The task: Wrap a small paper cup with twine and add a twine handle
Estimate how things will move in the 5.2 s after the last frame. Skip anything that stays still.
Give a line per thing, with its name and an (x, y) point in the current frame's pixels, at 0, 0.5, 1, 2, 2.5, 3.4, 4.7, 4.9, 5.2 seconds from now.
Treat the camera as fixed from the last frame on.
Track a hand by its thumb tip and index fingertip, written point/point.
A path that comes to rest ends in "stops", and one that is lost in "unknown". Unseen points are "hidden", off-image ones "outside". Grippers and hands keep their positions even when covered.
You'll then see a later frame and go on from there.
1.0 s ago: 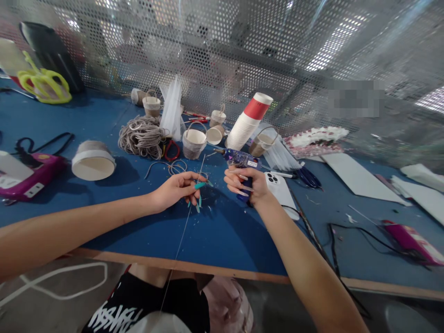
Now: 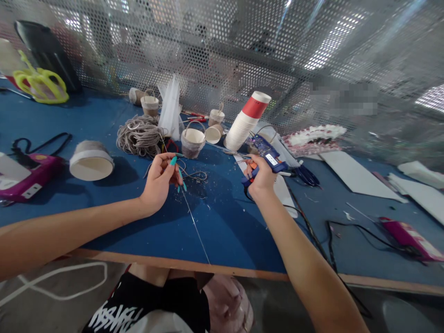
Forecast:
blue hot glue gun: (267, 154) (247, 163) (242, 164) (246, 163) (251, 158) (252, 158) (246, 160) (242, 158) (234, 157)
thin metal wire: (189, 207) (191, 217) (184, 224) (182, 222) (182, 221) (183, 224) (185, 218) (185, 229) (185, 229)
loose piece of twine: (193, 177) (195, 175) (194, 177) (173, 168) (173, 168) (185, 171) (186, 169) (190, 167) (191, 169)
left hand: (176, 162)/(176, 157) (187, 176)/(174, 152) (191, 179)/(188, 165) (213, 181)/(212, 166) (208, 174)/(210, 163) (187, 190)/(175, 191) (190, 183)/(191, 181) (196, 191)/(197, 188) (199, 198)/(199, 194)
right hand: (251, 155)/(252, 160) (234, 165)/(237, 167) (230, 169)/(233, 171) (232, 166)/(235, 167) (240, 161)/(245, 162) (239, 161)/(243, 164) (236, 162)/(234, 166) (240, 162)/(241, 168) (236, 163)/(237, 168)

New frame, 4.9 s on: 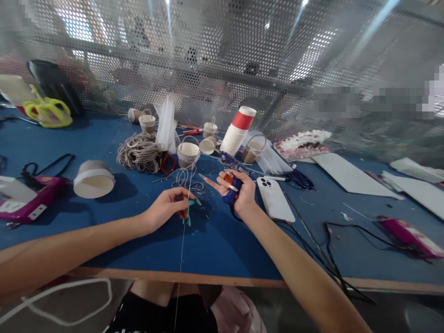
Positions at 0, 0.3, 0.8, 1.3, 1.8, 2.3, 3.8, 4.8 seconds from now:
blue hot glue gun: (233, 167) (226, 167) (227, 170) (230, 171) (229, 176) (227, 176) (235, 169) (244, 163)
thin metal wire: (183, 240) (184, 241) (180, 235) (178, 247) (170, 242) (149, 230) (158, 232) (159, 236)
loose piece of twine: (185, 179) (186, 180) (193, 180) (196, 184) (198, 187) (202, 183) (215, 193) (220, 187)
left hand: (193, 202)/(193, 199) (196, 208)/(196, 205) (189, 202)/(189, 199) (192, 219)/(194, 217) (186, 208)/(187, 207) (167, 186)/(170, 183) (182, 185)/(189, 182) (185, 185)/(190, 183)
right hand: (231, 171)/(233, 177) (227, 173)/(229, 177) (228, 173)/(229, 174) (232, 172)/(232, 174) (221, 176)/(223, 176) (221, 176)/(221, 178) (227, 171)/(227, 175) (232, 167)/(238, 165)

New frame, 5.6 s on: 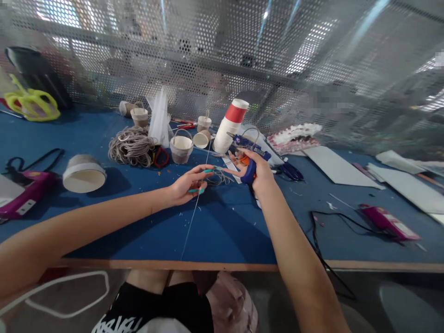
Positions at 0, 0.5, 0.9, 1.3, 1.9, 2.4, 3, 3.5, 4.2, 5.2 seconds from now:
blue hot glue gun: (248, 149) (247, 150) (237, 159) (233, 164) (243, 159) (242, 163) (241, 162) (244, 162) (246, 156) (236, 155)
thin metal wire: (196, 205) (182, 200) (171, 213) (172, 215) hidden hidden hidden hidden hidden hidden
thin metal wire: hidden hidden hidden hidden hidden hidden hidden (195, 131) hidden (195, 211)
loose piece of twine: (221, 178) (219, 177) (212, 179) (209, 180) (209, 180) (210, 183) (210, 184) (209, 184) (209, 180) (201, 180)
left hand: (209, 173)/(213, 168) (195, 180)/(202, 175) (186, 183)/(187, 179) (188, 185)/(187, 183) outside (204, 109)/(207, 105) (194, 129)/(194, 125) (185, 119)/(191, 119) unknown
right hand: (241, 150)/(243, 151) (234, 152)/(236, 151) (221, 164)/(223, 166) (217, 165)/(218, 166) (228, 159)/(229, 165) (227, 162)/(228, 165) (227, 162)/(228, 166) (229, 161)/(230, 165) (232, 157)/(233, 159) (229, 157)/(226, 152)

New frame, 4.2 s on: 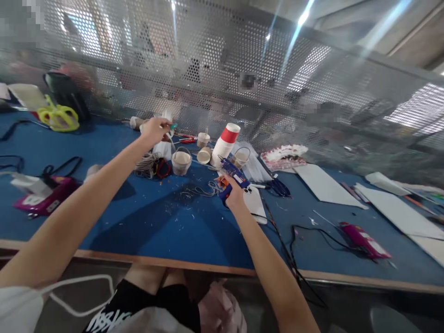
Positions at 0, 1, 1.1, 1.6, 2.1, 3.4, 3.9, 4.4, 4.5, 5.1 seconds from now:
blue hot glue gun: (234, 174) (225, 173) (223, 174) (223, 175) (226, 175) (212, 183) stops
thin metal wire: hidden (188, 218) (182, 227) (172, 225) (164, 216) (160, 230) stops
right hand: (222, 173)/(224, 175) (219, 174)/(217, 170) (215, 177)/(213, 172) (216, 176)/(214, 176) (222, 172)/(223, 181) (202, 186)/(205, 194) stops

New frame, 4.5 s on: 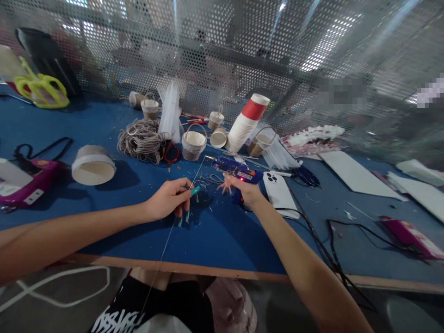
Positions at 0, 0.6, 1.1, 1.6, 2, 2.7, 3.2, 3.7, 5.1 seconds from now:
thin metal wire: (172, 228) (172, 228) (172, 228) (171, 229) (171, 228) (171, 228) (171, 229) (167, 227) (161, 218)
left hand: (196, 192)/(193, 193) (196, 191)/(192, 193) (197, 191)/(193, 193) (196, 191)/(192, 192) (196, 191)/(192, 192) (195, 190)/(191, 192) (195, 190)/(191, 192) (194, 190)/(192, 194) (193, 181)/(191, 190)

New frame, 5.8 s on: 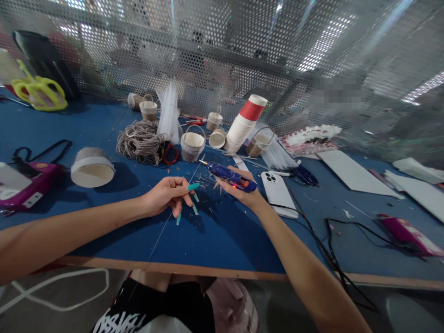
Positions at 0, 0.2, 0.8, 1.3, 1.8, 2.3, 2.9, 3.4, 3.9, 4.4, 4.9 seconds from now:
thin metal wire: (165, 227) (165, 227) (164, 228) (167, 227) (171, 224) (173, 226) (174, 223) (174, 217) (174, 216) (173, 217) (173, 219)
left hand: (195, 188)/(189, 194) (195, 188)/(189, 193) (196, 187)/(188, 193) (197, 189)/(187, 193) (197, 193)/(189, 196) (196, 190)/(188, 194) (193, 183)/(188, 188) (190, 179)/(183, 186) stops
right hand: (219, 182)/(221, 183) (220, 179)/(222, 182) (218, 183)/(220, 184) (217, 176)/(222, 180) (217, 178)/(222, 182) (224, 178)/(222, 182) (224, 181)/(231, 170) (213, 183)/(212, 171) (210, 185)/(210, 181) (210, 179)/(213, 184) (207, 189)/(214, 187)

